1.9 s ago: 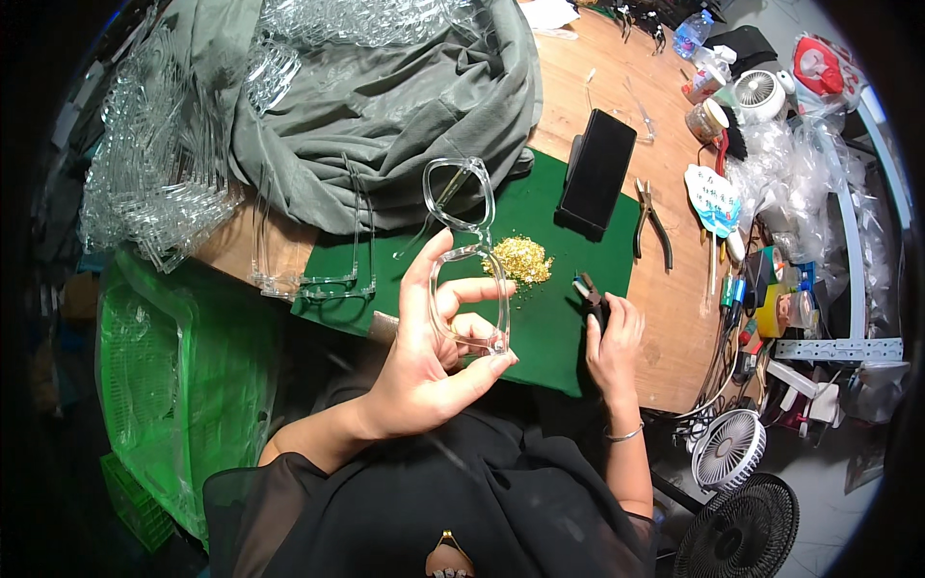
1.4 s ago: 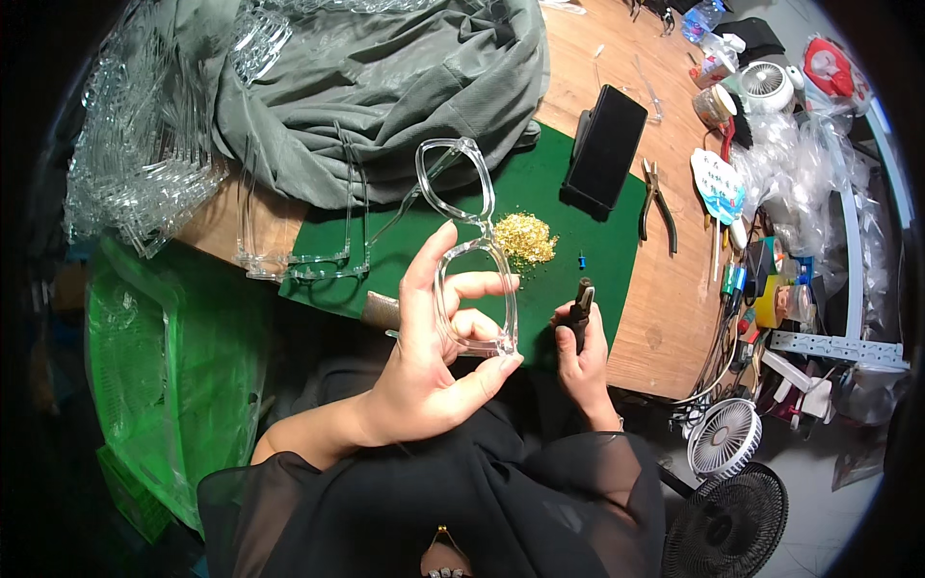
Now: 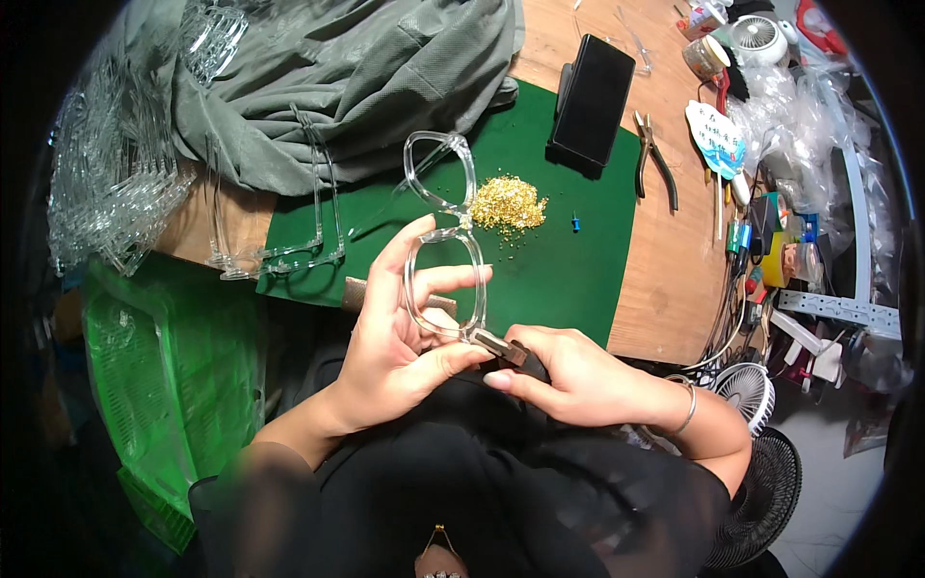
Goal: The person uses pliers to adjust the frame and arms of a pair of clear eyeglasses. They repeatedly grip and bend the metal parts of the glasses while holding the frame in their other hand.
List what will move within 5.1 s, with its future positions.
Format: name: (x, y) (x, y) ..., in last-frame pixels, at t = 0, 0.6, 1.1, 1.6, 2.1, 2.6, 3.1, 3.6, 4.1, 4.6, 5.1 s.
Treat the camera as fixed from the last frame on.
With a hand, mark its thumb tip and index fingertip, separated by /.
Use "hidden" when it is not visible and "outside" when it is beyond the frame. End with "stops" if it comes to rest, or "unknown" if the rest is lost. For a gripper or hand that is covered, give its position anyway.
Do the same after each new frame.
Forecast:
clear eyeglasses frame: (460, 223) (428, 265) (444, 262) (463, 241) (471, 250) (491, 265) stops
black-handled wide-jaw pliers: (520, 358) (552, 300) (525, 264) (575, 265) (574, 391) (577, 393) (579, 399) (574, 388) (571, 392) (565, 393) (576, 403)
left hand: (481, 357)/(414, 218) (448, 378)/(369, 252) (463, 377)/(380, 244) (490, 372)/(422, 229) (498, 384)/(428, 244) (503, 397)/(446, 260) (501, 400)/(442, 261) (497, 398)/(441, 270) (504, 401)/(441, 262) (504, 398)/(447, 266) unknown
right hand: (494, 386)/(511, 365) (537, 309)/(538, 293) (525, 276)/(525, 256) (546, 281)/(544, 275) (491, 377)/(508, 360) (502, 389)/(513, 373) (500, 396)/(509, 375) stops

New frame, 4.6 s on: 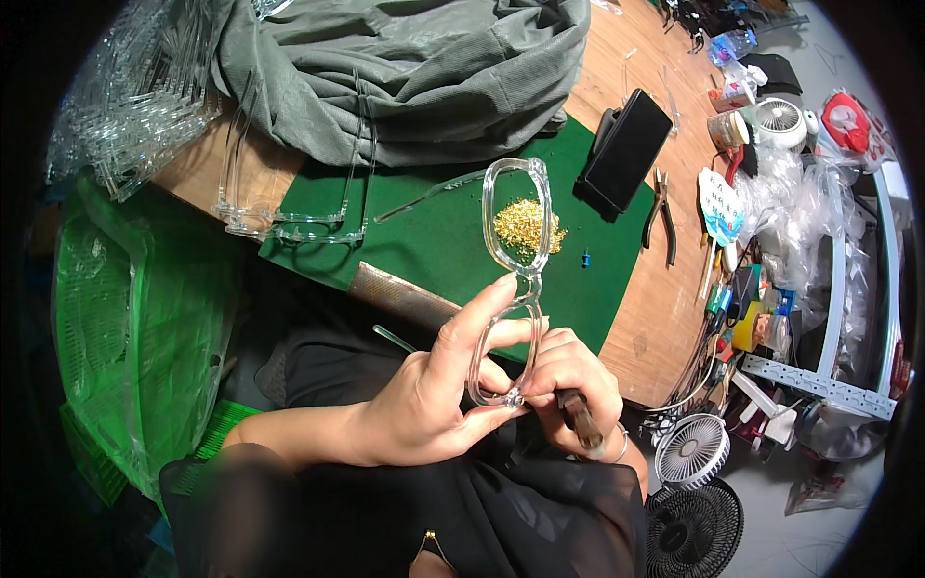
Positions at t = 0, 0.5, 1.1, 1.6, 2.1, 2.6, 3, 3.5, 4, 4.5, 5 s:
clear eyeglasses frame: (529, 285) (531, 284) (533, 283) (536, 285) (516, 268) (509, 260) (509, 258) (508, 256) (513, 249) (545, 283) (555, 303)
black-handled wide-jaw pliers: (575, 412) (587, 422) (584, 425) (584, 423) (537, 403) (533, 396) (539, 399) (531, 392) (550, 325) (540, 368) (529, 391)
right hand: (513, 399)/(526, 386) (511, 403)/(526, 390) (519, 412)/(525, 393) (513, 409)/(527, 390) (511, 428)/(512, 412) (515, 424)/(522, 407) (517, 427)/(512, 420) (503, 415)/(525, 410) (529, 349)/(523, 334) (524, 373)/(524, 353) (527, 392)/(526, 365)

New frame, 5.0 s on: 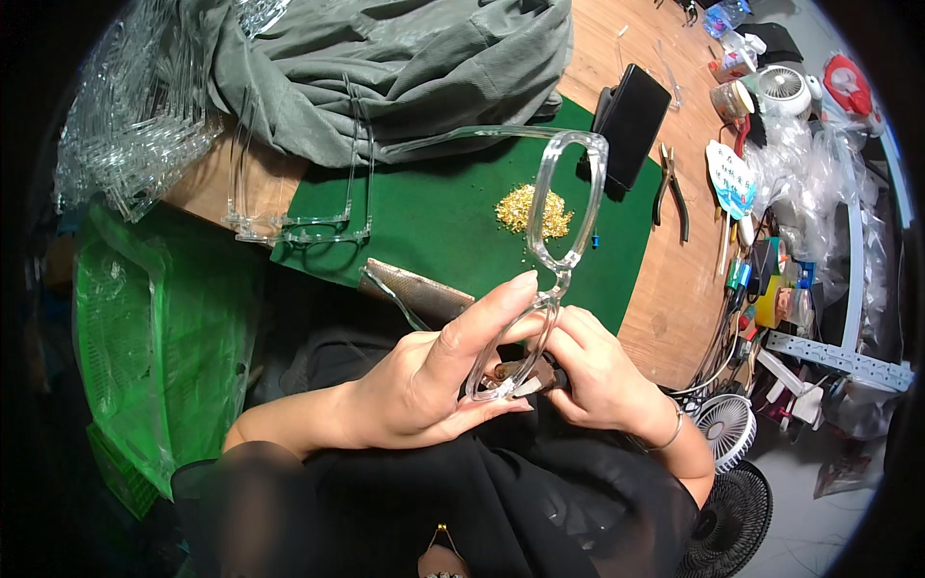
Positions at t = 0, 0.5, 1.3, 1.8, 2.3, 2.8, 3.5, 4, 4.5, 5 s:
clear eyeglasses frame: (556, 282) (503, 217) (493, 188) (500, 210) (488, 214) (499, 204) (547, 249) (484, 216) (440, 291) (451, 347)
black-handled wide-jaw pliers: (542, 376) (571, 335) (536, 311) (547, 361) (541, 362) (542, 344) (523, 344) (544, 330) (513, 304) (542, 271)
left hand: (512, 405)/(521, 291) (502, 388)/(451, 189) (462, 303)/(444, 173) (507, 362)/(453, 193) (497, 359)/(449, 198) (500, 340)/(470, 197) (506, 351)/(524, 252) (473, 354)/(433, 210) (428, 408)/(398, 235) (454, 364)/(468, 312)
right hand: (542, 377)/(537, 349) (541, 362)/(539, 340) (525, 327)/(527, 306) (525, 392)/(514, 383) (519, 393)/(531, 375) (525, 372)/(526, 353) (524, 350)/(505, 326) (534, 333)/(534, 318) (532, 316)/(528, 265) (540, 282)/(542, 264)

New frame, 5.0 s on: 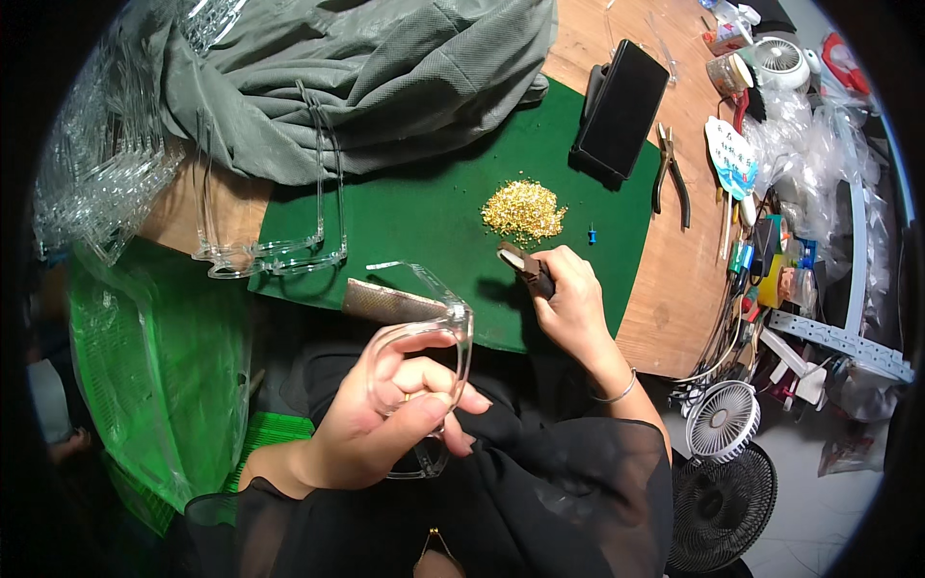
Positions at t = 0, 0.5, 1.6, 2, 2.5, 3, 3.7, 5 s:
clear eyeglasses frame: (438, 383) (475, 384) (486, 412) (484, 413) (484, 404) (471, 401) (460, 408) (475, 431)
black-handled wide-jaw pliers: (535, 272) (580, 296) (596, 424) (596, 420) (586, 366) (583, 335) (542, 409) (542, 407)
left hand: (442, 403)/(453, 342) (488, 417)/(501, 338) (493, 455)/(516, 389) (495, 459)/(518, 391) (497, 448)/(514, 377) (488, 446)/(505, 377) (479, 442)/(490, 403) (476, 450)/(497, 422)
right hand: (533, 283)/(534, 265) (536, 304)/(545, 292) (519, 403)/(530, 385) (515, 402)/(531, 385) (513, 372)/(523, 358) (533, 366)/(522, 344) (516, 436)/(527, 427) (537, 405)/(537, 379)

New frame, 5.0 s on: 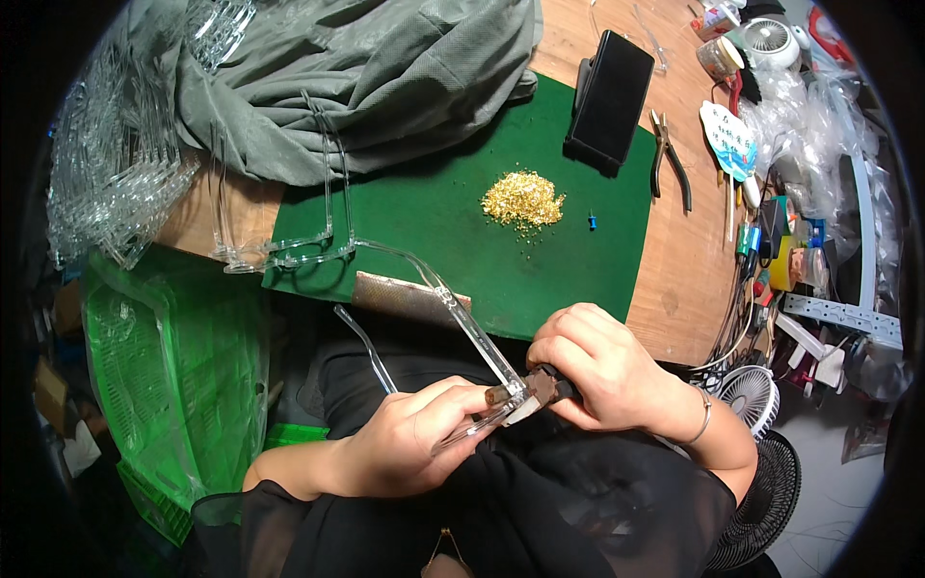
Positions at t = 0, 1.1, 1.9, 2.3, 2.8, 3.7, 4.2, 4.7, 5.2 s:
clear eyeglasses frame: (480, 412) (460, 369) (478, 379) (487, 388) (492, 390) (488, 403) (475, 399) (461, 396) (460, 395)
black-handled wide-jaw pliers: (548, 387) (532, 251) (584, 362) (593, 388) (597, 395) (600, 383) (586, 333) (550, 400) (544, 396)
left hand: (482, 432)/(501, 401) (471, 413)/(481, 337) (495, 425)/(505, 362) (502, 430)/(513, 370) (499, 438)/(516, 375) (497, 450)/(516, 391) (493, 442)/(513, 381) (476, 435)/(496, 391) (475, 432)/(493, 392)
right hand: (544, 387)/(540, 358) (536, 266)/(538, 247) (504, 351)/(520, 345) (509, 373)/(529, 355) (513, 382)/(526, 360) (508, 392)/(525, 370) (516, 366)/(517, 354) (526, 428)/(520, 419) (521, 424)/(520, 411)

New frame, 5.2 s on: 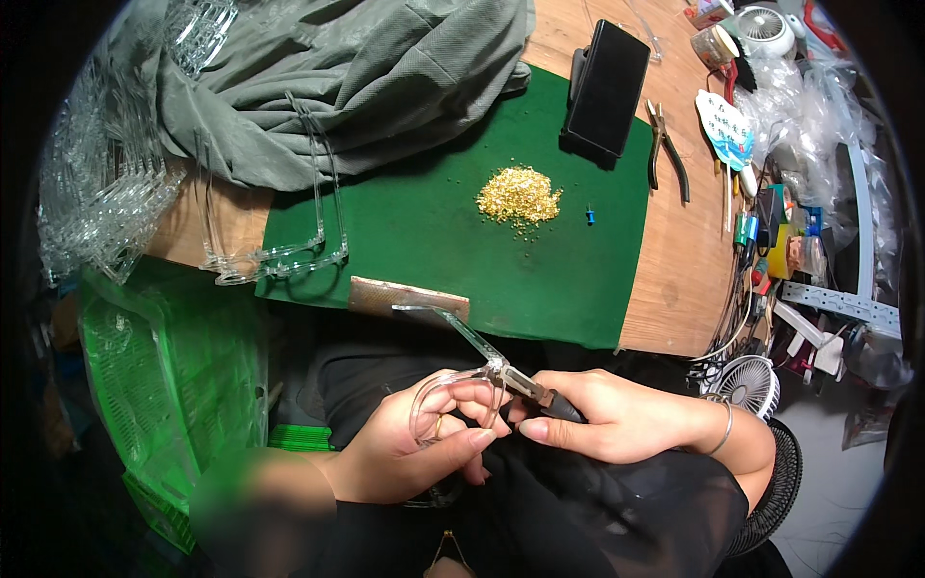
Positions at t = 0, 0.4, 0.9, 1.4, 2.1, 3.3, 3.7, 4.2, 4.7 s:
clear eyeglasses frame: (462, 400) (467, 397) (470, 407) (477, 428) (459, 407) (473, 387) (479, 386) (486, 386) (473, 410)
black-handled wide-jaw pliers: (548, 399) (545, 395) (538, 387) (545, 396) (538, 377) (578, 333) (575, 329) (570, 327) (551, 380)
left hand: (479, 438)/(496, 396) (490, 435)/(496, 390) (486, 442)/(498, 394) (477, 443)/(502, 416) (465, 424)/(492, 386) (486, 421)/(503, 371) (486, 415)/(494, 380) (497, 410)/(503, 371) (484, 437)/(497, 397)
right hand: (526, 429)/(524, 414) (510, 418)/(536, 420) (530, 408)/(528, 375) (545, 396)/(537, 361) (538, 385)/(537, 355) (528, 358)/(527, 346) (529, 360)/(516, 353) (514, 354)/(512, 349) (549, 379)/(540, 352)

